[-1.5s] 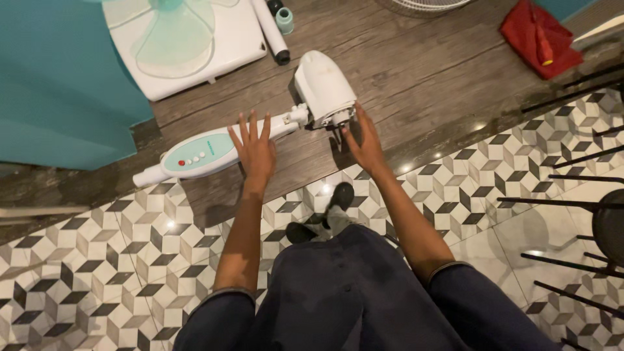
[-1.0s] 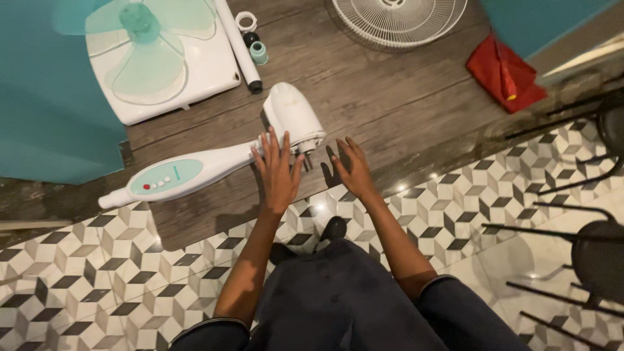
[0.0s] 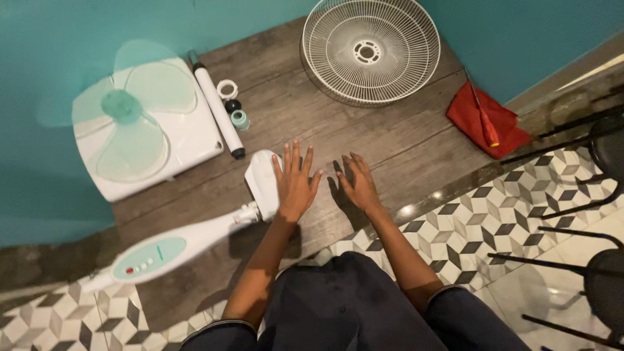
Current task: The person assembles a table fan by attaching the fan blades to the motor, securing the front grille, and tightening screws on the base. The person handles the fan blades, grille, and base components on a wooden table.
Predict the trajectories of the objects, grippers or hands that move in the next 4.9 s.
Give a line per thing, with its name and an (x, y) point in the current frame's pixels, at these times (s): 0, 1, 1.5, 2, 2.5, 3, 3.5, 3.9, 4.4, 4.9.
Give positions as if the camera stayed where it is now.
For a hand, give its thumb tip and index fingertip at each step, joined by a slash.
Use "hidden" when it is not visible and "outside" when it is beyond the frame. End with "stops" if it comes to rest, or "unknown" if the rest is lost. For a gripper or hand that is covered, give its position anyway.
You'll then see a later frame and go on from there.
round white wire fan grille: (369, 51) (377, 40) (376, 51) (334, 60) (321, 63) (318, 63) (310, 73) stops
translucent teal fan blades: (121, 105) (121, 105) (121, 105) (121, 105) (121, 105) (121, 105) (121, 105) (139, 111) (127, 79) (223, 32)
left hand: (322, 172)/(310, 147) (333, 112)/(323, 86) (312, 122)/(300, 96) (287, 134)/(272, 114) (276, 141)/(258, 121) (261, 139)/(242, 118) (159, 161)/(135, 153) (172, 168)/(151, 158) (184, 153)/(165, 137) (252, 118)/(238, 94)
right hand: (339, 174)/(345, 156) (362, 102)/(364, 81) (347, 105)/(341, 95) (318, 123)/(310, 112) (303, 127)/(293, 116) (280, 121)/(276, 108) (184, 138)/(182, 139) (174, 142)/(171, 135) (193, 121)/(184, 110) (276, 91)/(273, 80)

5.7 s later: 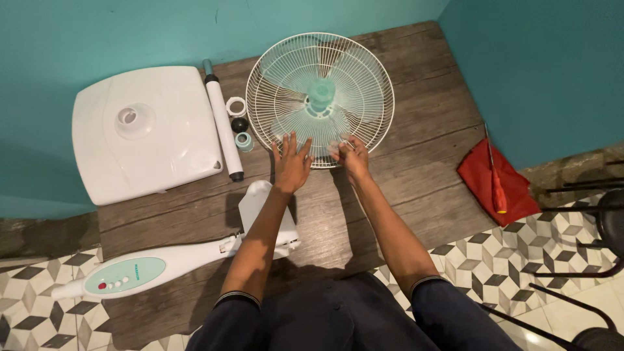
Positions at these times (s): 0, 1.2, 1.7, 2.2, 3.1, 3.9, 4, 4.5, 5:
white fan motor with control column: (193, 255) (193, 255) (193, 255) (189, 267) (184, 269) (182, 265) (184, 263) (196, 254) (216, 242)
translucent teal fan blades: (321, 93) (297, 126) stops
left hand: (313, 158)/(310, 137) (286, 188)/(279, 166) (254, 214)/(250, 196) (257, 211)/(250, 192) (235, 281)/(213, 252) (221, 271)/(212, 246) (223, 269)/(214, 244) (235, 259)/(231, 239) (259, 252)/(260, 233)
right hand: (342, 143)/(342, 135) (314, 177)/(313, 162) (263, 216)/(264, 202) (271, 244)/(279, 217) (277, 243)/(279, 223) (233, 250)/(265, 214) (235, 249)/(266, 213) (246, 247)/(282, 213) (272, 244)/(312, 219)

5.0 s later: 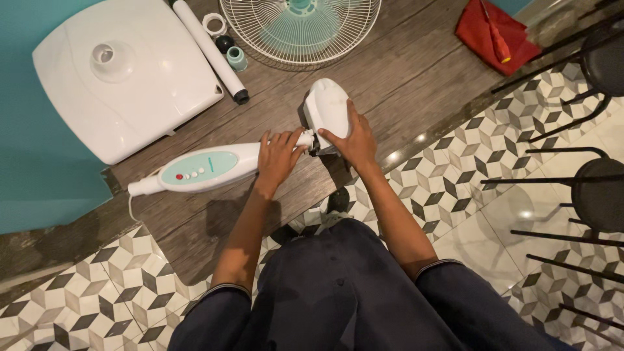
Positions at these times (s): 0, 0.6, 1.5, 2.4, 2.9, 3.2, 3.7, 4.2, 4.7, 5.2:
white fan motor with control column: (256, 157) (256, 148) (258, 146) (260, 141) stops
left hand: (307, 147)/(302, 128) (298, 150)/(296, 124) (303, 142)/(297, 126) (300, 150)/(297, 119) (306, 155)/(300, 116) (302, 154)/(298, 118) (259, 166)/(248, 133) (261, 168)/(247, 137) (220, 190)/(209, 150) (221, 193)/(208, 151)
right hand: (319, 132)/(351, 98) (335, 131)/(354, 106) (336, 130)/(358, 107) (347, 126)/(363, 106) (348, 124)/(363, 107) (348, 124)/(368, 108) (313, 148)/(322, 120) (317, 146)/(318, 115) (278, 165)/(268, 133) (274, 160)/(263, 132)

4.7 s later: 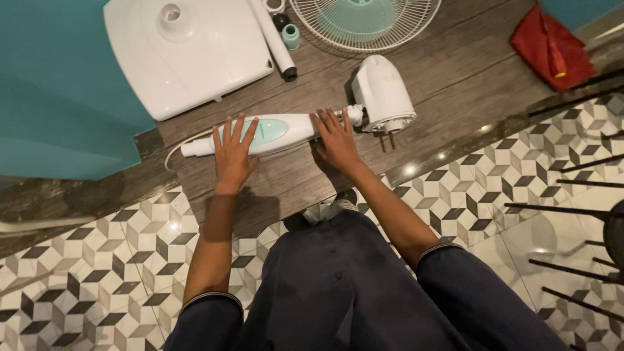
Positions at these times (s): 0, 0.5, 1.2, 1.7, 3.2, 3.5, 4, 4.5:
white fan motor with control column: (305, 126) (304, 125) (306, 127) (306, 126) (321, 124) (337, 116) (341, 113) (328, 112)
left hand: (257, 161)/(256, 119) (258, 164)/(254, 120) (261, 167)/(256, 121) (259, 156)/(230, 127) (276, 167)/(252, 123) (292, 158)/(270, 114) (299, 154)/(278, 109) (313, 153)/(288, 114)
right hand: (315, 147)/(313, 113) (313, 142)/(308, 111) (322, 142)/(316, 111) (321, 138)/(319, 110) (345, 128)/(356, 99) (360, 121)/(371, 92) (363, 121)/(374, 86) (346, 129)/(358, 96)

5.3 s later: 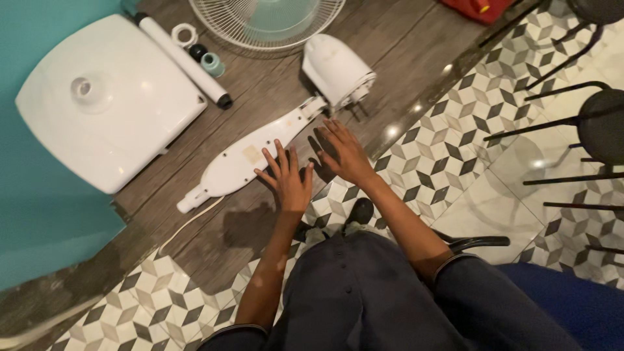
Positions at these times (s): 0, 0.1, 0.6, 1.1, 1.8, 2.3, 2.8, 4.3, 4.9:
red-handled screwdriver: (482, 4) (482, 4) (482, 4) (482, 4) (482, 4) (482, 4) outside (458, 2) (429, 51)
left hand: (312, 164)/(291, 145) (329, 159)/(310, 139) (414, 133)/(402, 109) (447, 109)/(442, 83) (441, 53)/(439, 25) (466, 8)/outside (463, 15)/outside (474, 6)/(467, 10) (436, 49)/(436, 54)
right hand: (320, 154)/(320, 128) (336, 146)/(338, 120) (424, 124)/(433, 102) (448, 105)/(458, 83) (456, 54)/(471, 32) outside outside (466, 30)/(470, 16) (434, 76)/(439, 68)

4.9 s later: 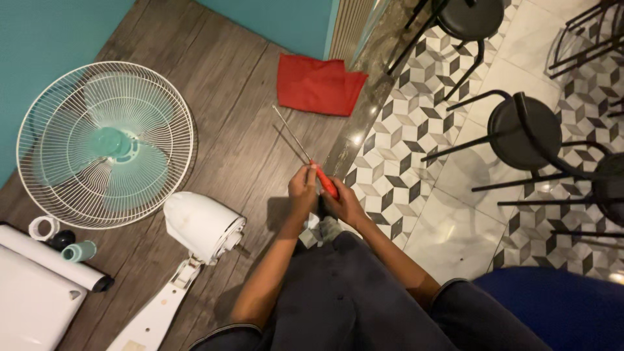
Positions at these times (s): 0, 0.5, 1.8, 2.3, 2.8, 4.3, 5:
white fan motor with control column: (162, 306) (162, 306) (162, 306) (162, 306) (162, 306) (191, 309) (191, 303)
red-handled screwdriver: (311, 162) (309, 198) (312, 237) (264, 275) (243, 308) outside outside
left hand: (313, 167)/(318, 167) (312, 205)/(316, 200) (267, 252)/(270, 244) (212, 322)/(222, 312) outside/(204, 338) (192, 348)/(157, 338) (194, 340)/(158, 331)
right hand: (323, 193)/(326, 179) (323, 233)/(327, 220) (341, 235)/(340, 219) (300, 244)/(309, 225) (272, 287)/(300, 254) (216, 350)/(239, 345) outside

